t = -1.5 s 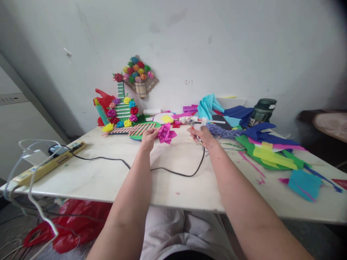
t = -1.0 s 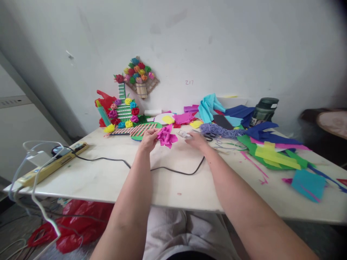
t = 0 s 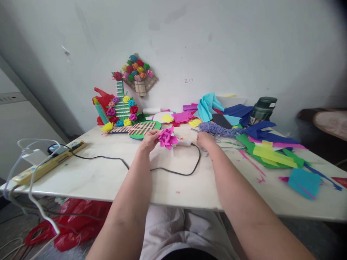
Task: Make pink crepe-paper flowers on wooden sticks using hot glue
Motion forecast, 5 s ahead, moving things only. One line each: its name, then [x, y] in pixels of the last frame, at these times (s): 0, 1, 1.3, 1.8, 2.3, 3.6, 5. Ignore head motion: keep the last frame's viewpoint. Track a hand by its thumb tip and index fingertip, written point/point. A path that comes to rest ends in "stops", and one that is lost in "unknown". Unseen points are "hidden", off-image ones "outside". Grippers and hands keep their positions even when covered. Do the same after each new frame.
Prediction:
thin wooden stick: [195, 131] [182, 132] [181, 132] [181, 133] [180, 134] [179, 135] [181, 126]
left hand: [163, 133]/[161, 135] [165, 135]/[163, 137] [166, 135]/[164, 137] [166, 135]/[165, 137] [167, 135]/[165, 138] [168, 137]/[167, 137] [170, 137]/[171, 131]
right hand: [199, 142]/[197, 140] [185, 130]/[187, 134] [184, 131]/[185, 133] [183, 132]/[185, 134] [183, 132]/[185, 134] [182, 134]/[184, 135] [180, 135]/[181, 138]

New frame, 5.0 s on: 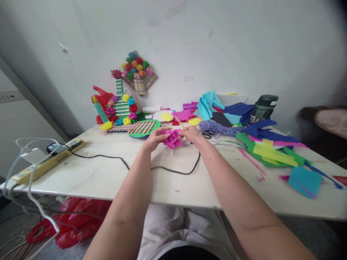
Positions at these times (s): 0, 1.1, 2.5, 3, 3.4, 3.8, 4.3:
right hand: [180, 133]/[180, 137] [186, 130]/[191, 134] [185, 127]/[187, 132] [185, 130]/[189, 134] [185, 130]/[190, 133] [187, 129]/[191, 133] [190, 122]/[194, 129]

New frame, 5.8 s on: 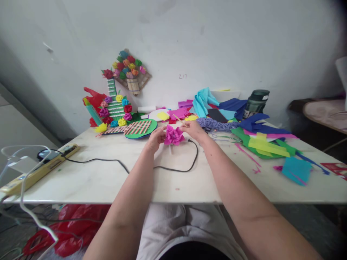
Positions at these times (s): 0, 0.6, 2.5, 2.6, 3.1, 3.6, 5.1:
pink crepe-paper flower: [174, 136] [171, 145] [173, 142] [173, 143] [171, 144] [172, 145] [168, 143]
thin wooden stick: [182, 122] [172, 129] [175, 125] [175, 125] [173, 128] [172, 129] [177, 133]
left hand: [164, 127]/[168, 129] [172, 137]/[171, 138] [155, 124]/[157, 132] [159, 126]/[159, 128] [172, 135]/[172, 136] [169, 136]/[170, 138] [167, 134]/[169, 136]
right hand: [179, 129]/[183, 131] [174, 135]/[177, 137] [177, 134]/[177, 135] [177, 134]/[177, 135] [173, 134]/[174, 136] [173, 134]/[173, 135] [175, 132]/[173, 131]

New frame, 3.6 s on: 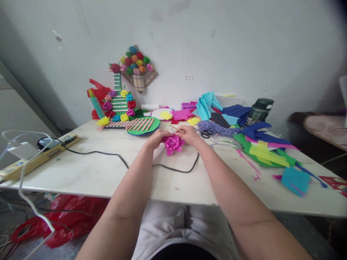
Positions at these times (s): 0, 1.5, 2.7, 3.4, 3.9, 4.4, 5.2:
thin wooden stick: [176, 129] [180, 133] [179, 135] [177, 133] stops

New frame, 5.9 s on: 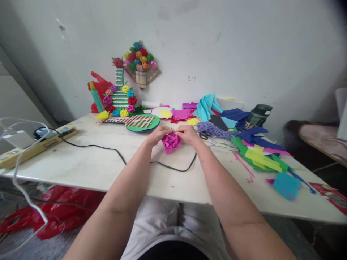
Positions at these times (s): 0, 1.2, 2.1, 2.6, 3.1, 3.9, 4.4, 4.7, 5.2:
left hand: [175, 131]/[168, 136] [173, 133]/[170, 136] [171, 133]/[169, 137] [170, 135]/[169, 135] [169, 134]/[169, 135] [169, 131]/[168, 133] [170, 132]/[167, 135] [170, 133]/[167, 135] [171, 135]/[172, 128]

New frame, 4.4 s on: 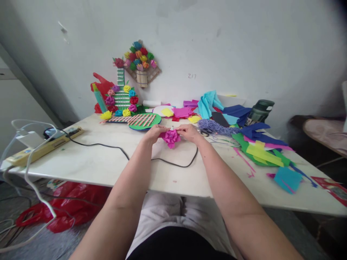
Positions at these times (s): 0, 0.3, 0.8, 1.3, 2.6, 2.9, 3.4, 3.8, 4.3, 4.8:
pink crepe-paper flower: [171, 138] [171, 138] [173, 136] [173, 132] [172, 128] [173, 125] [173, 125] [174, 125] [174, 126] [171, 124]
thin wooden stick: [176, 130] [176, 130] [177, 129] [179, 126] [177, 122] hidden hidden hidden hidden hidden
left hand: [171, 130]/[168, 133] [171, 131]/[168, 133] [172, 132]/[173, 126] [175, 132]/[171, 123] [175, 127]/[168, 118] [176, 126]/[169, 121] [177, 126]/[170, 122] [177, 126]/[170, 121] [177, 126]/[170, 122] [174, 125]/[164, 114]
right hand: [178, 132]/[173, 132] [177, 132]/[173, 131] [179, 131]/[174, 130] [180, 128]/[176, 127] [181, 125]/[177, 126] [182, 124]/[178, 123] stops

